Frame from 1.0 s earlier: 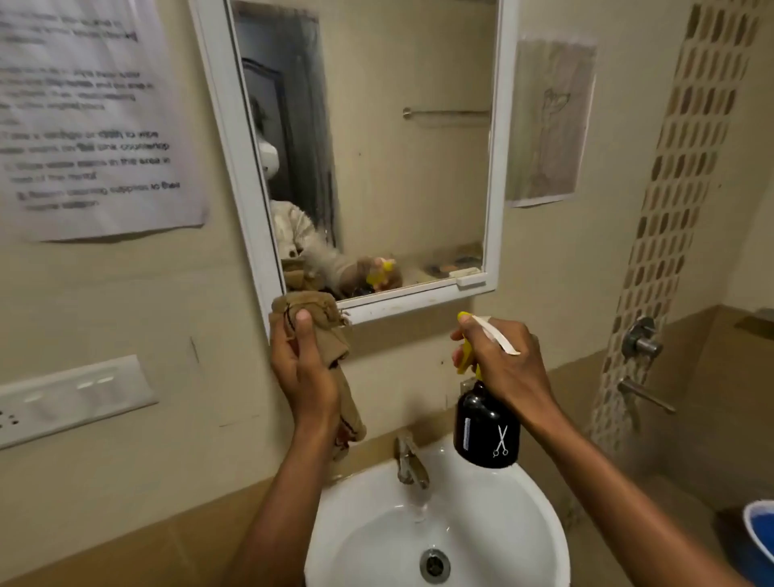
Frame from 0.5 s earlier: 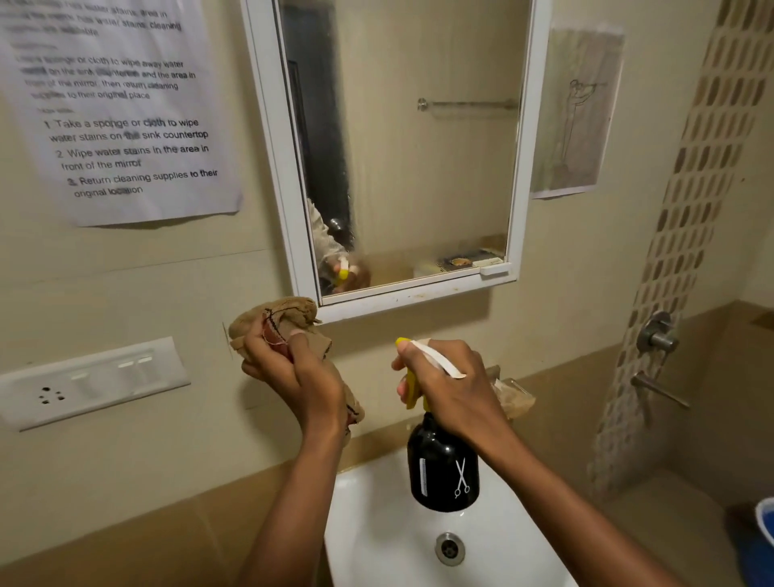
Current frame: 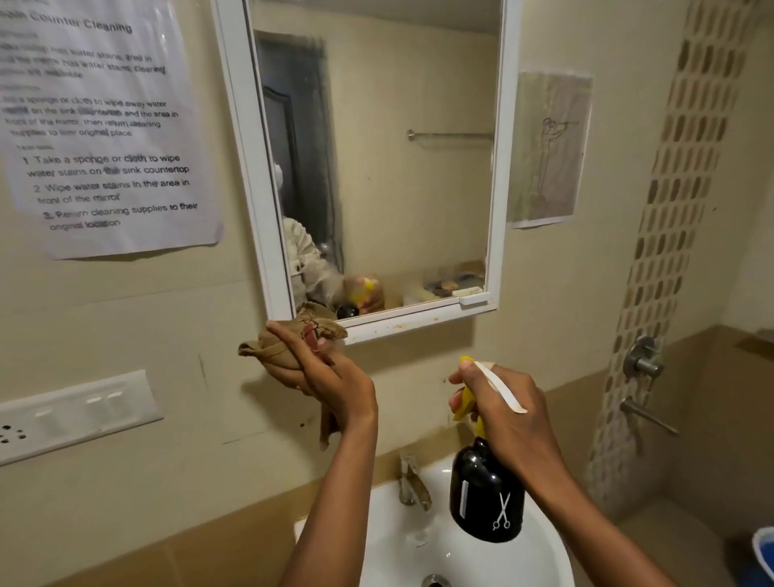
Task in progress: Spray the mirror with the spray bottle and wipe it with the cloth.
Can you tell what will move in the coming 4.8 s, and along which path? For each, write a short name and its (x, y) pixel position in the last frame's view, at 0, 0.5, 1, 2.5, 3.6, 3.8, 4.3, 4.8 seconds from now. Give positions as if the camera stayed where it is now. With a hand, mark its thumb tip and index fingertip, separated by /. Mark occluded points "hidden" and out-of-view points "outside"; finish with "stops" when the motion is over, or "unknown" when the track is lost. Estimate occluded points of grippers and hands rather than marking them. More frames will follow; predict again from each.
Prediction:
brown cloth: (296, 347) (361, 328) (426, 326) (503, 332) (367, 380) (340, 390) (390, 325) (451, 341)
black spray bottle with yellow trigger: (486, 470) (532, 449) (549, 435) (621, 432) (550, 452) (521, 460) (551, 454) (578, 396)
left hand: (323, 341)/(272, 323) (397, 336)/(386, 296) (436, 349)/(449, 317) (520, 315)/(520, 292) (389, 356)/(412, 337) (341, 375)/(377, 346) (391, 337)/(396, 309) (454, 335)/(469, 314)
right hand: (466, 359)/(450, 387) (509, 346)/(495, 373) (530, 339)/(514, 364) (609, 344)/(578, 363) (532, 355)/(511, 380) (503, 359)/(484, 387) (534, 360)/(515, 382) (555, 317)/(536, 338)

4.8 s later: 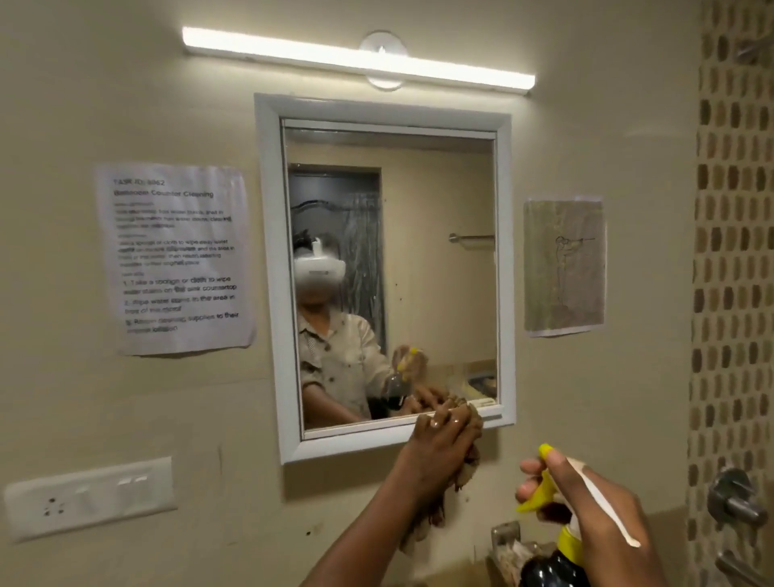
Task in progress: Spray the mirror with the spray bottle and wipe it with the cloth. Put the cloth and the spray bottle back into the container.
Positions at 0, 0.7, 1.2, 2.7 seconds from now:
brown cloth: (453, 460) (230, 568) outside outside
black spray bottle with yellow trigger: (566, 552) (381, 554) outside outside
left hand: (456, 454)/(474, 430) (195, 557)/(218, 534) outside outside
right hand: (541, 450)/(519, 473) (367, 432)/(343, 457) outside outside

